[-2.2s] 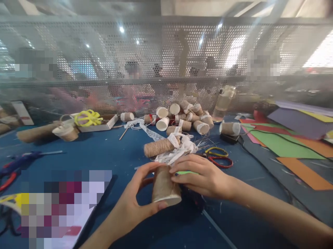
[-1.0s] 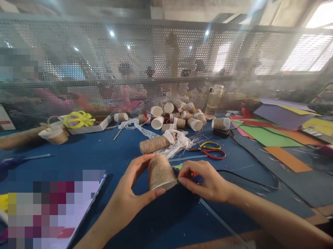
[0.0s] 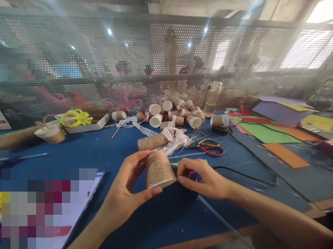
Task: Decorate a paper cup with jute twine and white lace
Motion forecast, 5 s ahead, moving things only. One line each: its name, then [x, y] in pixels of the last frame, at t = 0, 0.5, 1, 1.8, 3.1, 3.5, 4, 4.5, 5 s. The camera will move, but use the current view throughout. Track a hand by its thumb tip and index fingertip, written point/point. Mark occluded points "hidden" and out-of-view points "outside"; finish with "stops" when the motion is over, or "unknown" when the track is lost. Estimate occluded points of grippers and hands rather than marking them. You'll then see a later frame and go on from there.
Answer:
twine-wrapped paper cup: [160, 170] [161, 171] [161, 175] [150, 172] [150, 168] stops
blue hot glue gun: [189, 178] [189, 178] [189, 178] [188, 179] [203, 160] stops
left hand: [157, 184]/[148, 154] [160, 184]/[149, 156] [162, 183]/[156, 160] [145, 162]/[145, 158] [150, 175]/[142, 160] [151, 176]/[143, 160] [155, 175]/[145, 160] [158, 176]/[147, 161] [155, 177]/[147, 161]
right hand: [178, 181]/[183, 183] [177, 183]/[185, 186] [173, 190]/[182, 185] [210, 178]/[195, 176] [194, 171]/[200, 169] [195, 170]/[206, 168] stops

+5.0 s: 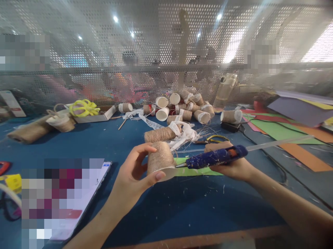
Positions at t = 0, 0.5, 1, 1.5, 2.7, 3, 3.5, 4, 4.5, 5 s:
twine-wrapped paper cup: [161, 161] [163, 163] [161, 161] [158, 159] [164, 161] [167, 162] [167, 164] [169, 167] [173, 166] [153, 152]
blue hot glue gun: [215, 158] [214, 161] [216, 158] [208, 164] [195, 180] stops
left hand: [164, 170]/[155, 154] [169, 173]/[160, 157] [164, 169]/[155, 153] [155, 159]/[149, 149] [167, 168]/[156, 153] [169, 171]/[160, 157] [168, 180]/[160, 165] [168, 174]/[154, 149] [172, 175]/[162, 147] [146, 155]/[142, 139]
right hand: [207, 165]/[220, 165] [202, 167]/[219, 168] [205, 164]/[221, 165] [205, 166]/[216, 166] [189, 168]/[189, 171] [187, 169]/[189, 173] [184, 174]/[190, 179] [183, 182]/[188, 174] [188, 171]/[191, 169] [197, 163]/[187, 159]

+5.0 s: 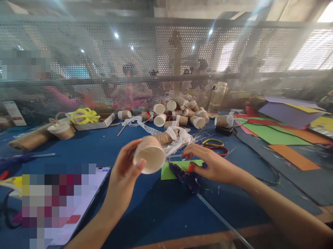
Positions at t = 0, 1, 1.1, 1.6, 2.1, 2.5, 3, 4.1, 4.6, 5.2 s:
twine-wrapped paper cup: [150, 154] [163, 164] [162, 163] [159, 159] [160, 160] [161, 161] [159, 159] [157, 158] [165, 167] [167, 168]
blue hot glue gun: [186, 178] [210, 143] [211, 146] [211, 161] [212, 160] [212, 163] [213, 161] [202, 167] [186, 187] [185, 188]
left hand: [144, 157]/[140, 143] [166, 172]/[160, 154] [165, 171]/[159, 155] [161, 173]/[154, 156] [162, 174]/[157, 157] [163, 176]/[159, 157] [161, 173]/[156, 155] [157, 167]/[152, 152] [167, 183]/[162, 160] [170, 184]/[165, 162]
right hand: [192, 165]/[183, 161] [203, 156]/[196, 153] [201, 158]/[196, 161] [199, 167]/[209, 169] [202, 166]/[212, 167] [201, 168]/[212, 168] [202, 165]/[213, 166] [200, 170]/[208, 170] [197, 184]/[180, 168] [182, 178]/[175, 154]

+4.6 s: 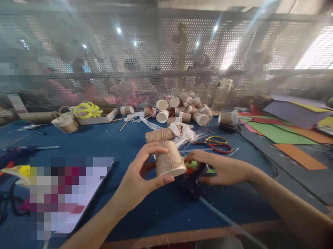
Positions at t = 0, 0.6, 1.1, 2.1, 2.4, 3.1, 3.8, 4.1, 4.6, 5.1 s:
twine-wrapped paper cup: [170, 160] [171, 161] [166, 156] [169, 158] [170, 160] [168, 160] [168, 164] [148, 158] [152, 151] [162, 152]
blue hot glue gun: [190, 181] [189, 182] [189, 182] [189, 182] [189, 182] [189, 182] [189, 182] [189, 182] [187, 179] [225, 152]
left hand: [172, 176]/[167, 154] [174, 177]/[169, 155] [168, 168]/[163, 150] [170, 173]/[166, 154] [170, 175]/[167, 154] [177, 186]/[165, 156] [173, 176]/[166, 159] [141, 150]/[146, 142] [139, 145]/[145, 138] [160, 157]/[154, 144]
right hand: [200, 180]/[183, 163] [185, 172]/[179, 149] [194, 161]/[195, 168] [190, 165]/[190, 172] [186, 168]/[189, 174] [188, 168]/[187, 174] [185, 177]/[189, 183] [197, 172]/[179, 159] [208, 172]/[187, 169] [211, 159]/[217, 160]

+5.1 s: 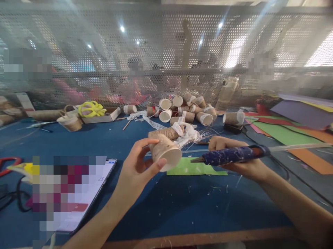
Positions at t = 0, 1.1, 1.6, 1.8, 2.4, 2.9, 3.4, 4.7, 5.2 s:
twine-wrapped paper cup: [165, 152] [161, 148] [161, 145] [162, 146] [163, 148] [164, 149] [164, 149] [174, 155] [174, 154]
blue hot glue gun: [234, 155] [212, 152] [220, 141] [223, 153] [221, 151] [223, 154] [223, 152] [192, 181] [192, 181]
left hand: [164, 158]/[158, 144] [164, 158]/[157, 143] [162, 160]/[156, 143] [163, 162]/[157, 143] [165, 164]/[160, 145] [164, 165]/[162, 146] [164, 165]/[161, 145] [174, 167]/[171, 151] [173, 165]/[170, 150]
right hand: [218, 161]/[223, 162] [199, 151]/[203, 153] [199, 144]/[203, 145] [203, 156]/[211, 159] [203, 154]/[217, 156] [207, 156]/[220, 158] [208, 155]/[221, 155] [195, 170]/[183, 147] [195, 159]/[196, 160]

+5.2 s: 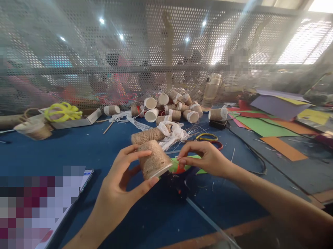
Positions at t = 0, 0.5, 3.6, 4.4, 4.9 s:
twine-wrapped paper cup: [155, 160] [155, 161] [168, 154] [162, 154] [164, 156]
right hand: [178, 163]/[180, 163] [179, 163]/[183, 166] [174, 171]/[173, 136] [180, 170]/[176, 139] [182, 155]/[183, 159]

